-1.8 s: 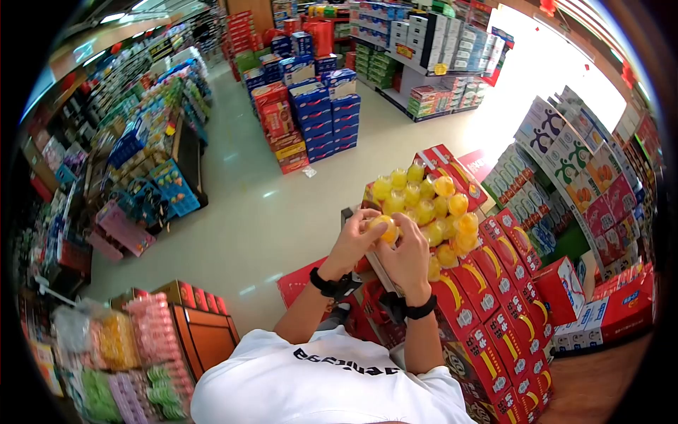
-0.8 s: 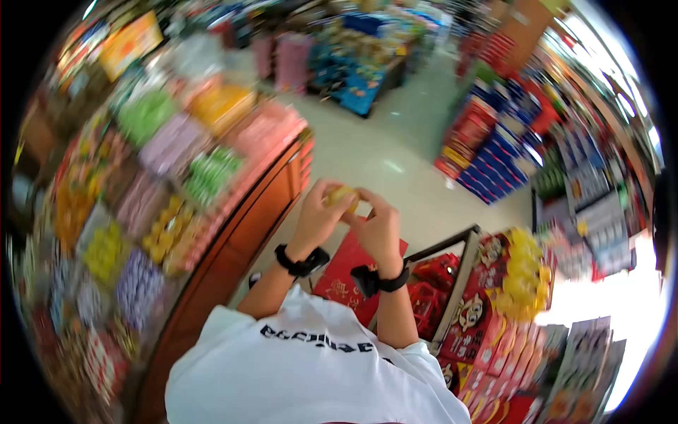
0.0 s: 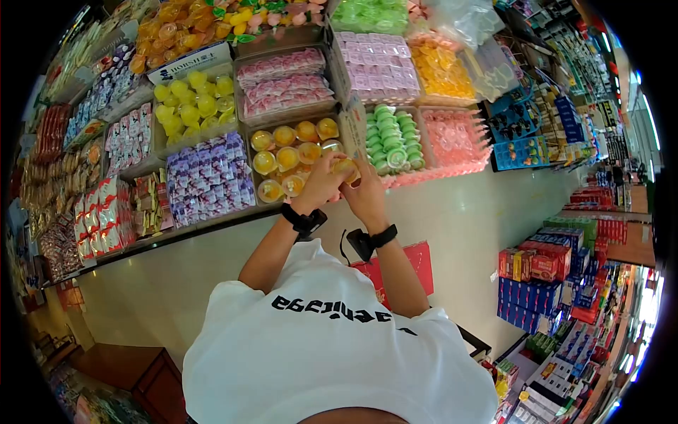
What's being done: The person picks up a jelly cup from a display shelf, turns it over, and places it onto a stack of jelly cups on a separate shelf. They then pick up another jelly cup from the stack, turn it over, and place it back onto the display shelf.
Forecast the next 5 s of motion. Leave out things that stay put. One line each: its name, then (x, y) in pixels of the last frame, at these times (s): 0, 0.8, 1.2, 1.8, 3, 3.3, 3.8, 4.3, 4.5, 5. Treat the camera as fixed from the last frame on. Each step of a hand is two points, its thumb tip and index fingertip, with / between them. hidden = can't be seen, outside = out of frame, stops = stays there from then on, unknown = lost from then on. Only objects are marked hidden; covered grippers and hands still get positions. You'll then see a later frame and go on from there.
orange jelly cup: (344, 169) (309, 151) stops
orange jelly cup: outside outside outside outside outside outside outside outside outside (489, 395)
left hand: (354, 170)/(347, 160) (320, 149)/(319, 148) (368, 174)/(367, 175) (456, 318)/(442, 314) (485, 403)/(474, 404) (494, 420)/(485, 421) outside outside outside/(471, 423) (496, 396)/(490, 385)
right hand: (342, 178)/(354, 157) (315, 152)/(318, 136) (366, 181)/(370, 173) (451, 313)/(462, 300) (474, 418)/(471, 421) outside outside outside outside (488, 401)/(497, 399)

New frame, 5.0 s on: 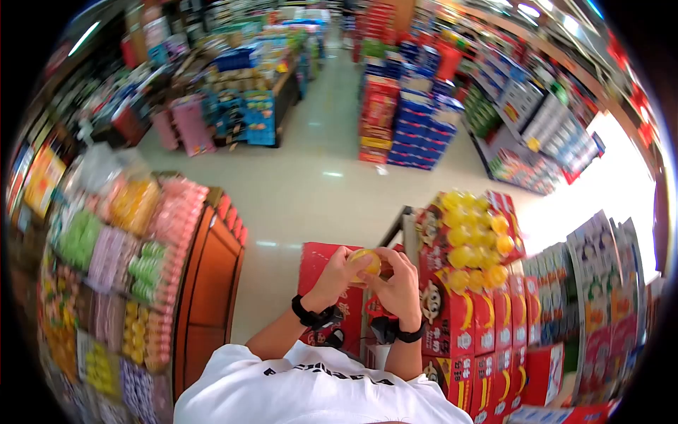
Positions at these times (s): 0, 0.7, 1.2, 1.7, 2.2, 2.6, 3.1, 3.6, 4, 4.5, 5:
orange jelly cup: (366, 264) (142, 336) (133, 359) (135, 354) (141, 314) stops
left hand: (367, 252)/(361, 254) (133, 332)/(140, 331) (124, 355)/(129, 356) (132, 350)/(132, 350) (138, 319)/(144, 318) (122, 314)/(129, 315) (149, 345)/(152, 328) (256, 359)/(259, 340) (333, 386)/(344, 357) (375, 384)/(397, 352) (487, 239)/(490, 237)
right hand: (365, 272)/(377, 251) (144, 343)/(133, 325) (130, 359)/(123, 353) (134, 352)/(128, 347) (142, 316)/(138, 311) (126, 313)/(123, 306) (154, 334)/(155, 326) (255, 336)/(258, 322) (341, 360)/(347, 354) (394, 360)/(399, 352) (495, 248)/(504, 249)

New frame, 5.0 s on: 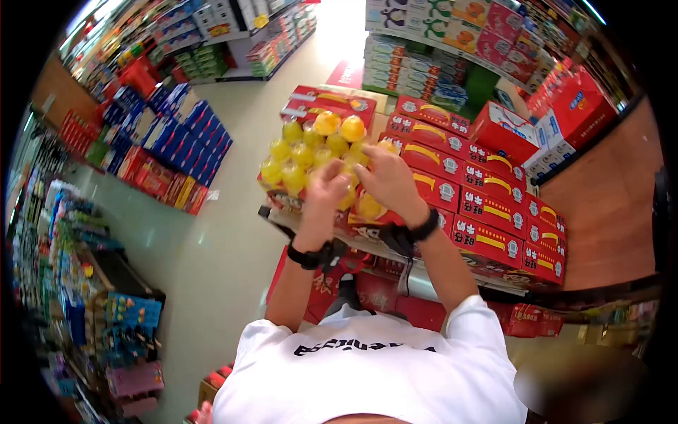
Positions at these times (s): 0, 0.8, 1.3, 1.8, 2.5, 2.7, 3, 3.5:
orange jelly cup: (353, 128) (360, 124) (373, 262) outside outside outside outside outside
left hand: (343, 171)/(340, 159) (299, 132)/(312, 127) (370, 258)/(388, 259) outside outside outside outside outside
right hand: (358, 163)/(365, 148) (323, 130)/(329, 123) (360, 287)/(386, 270) outside outside outside outside outside

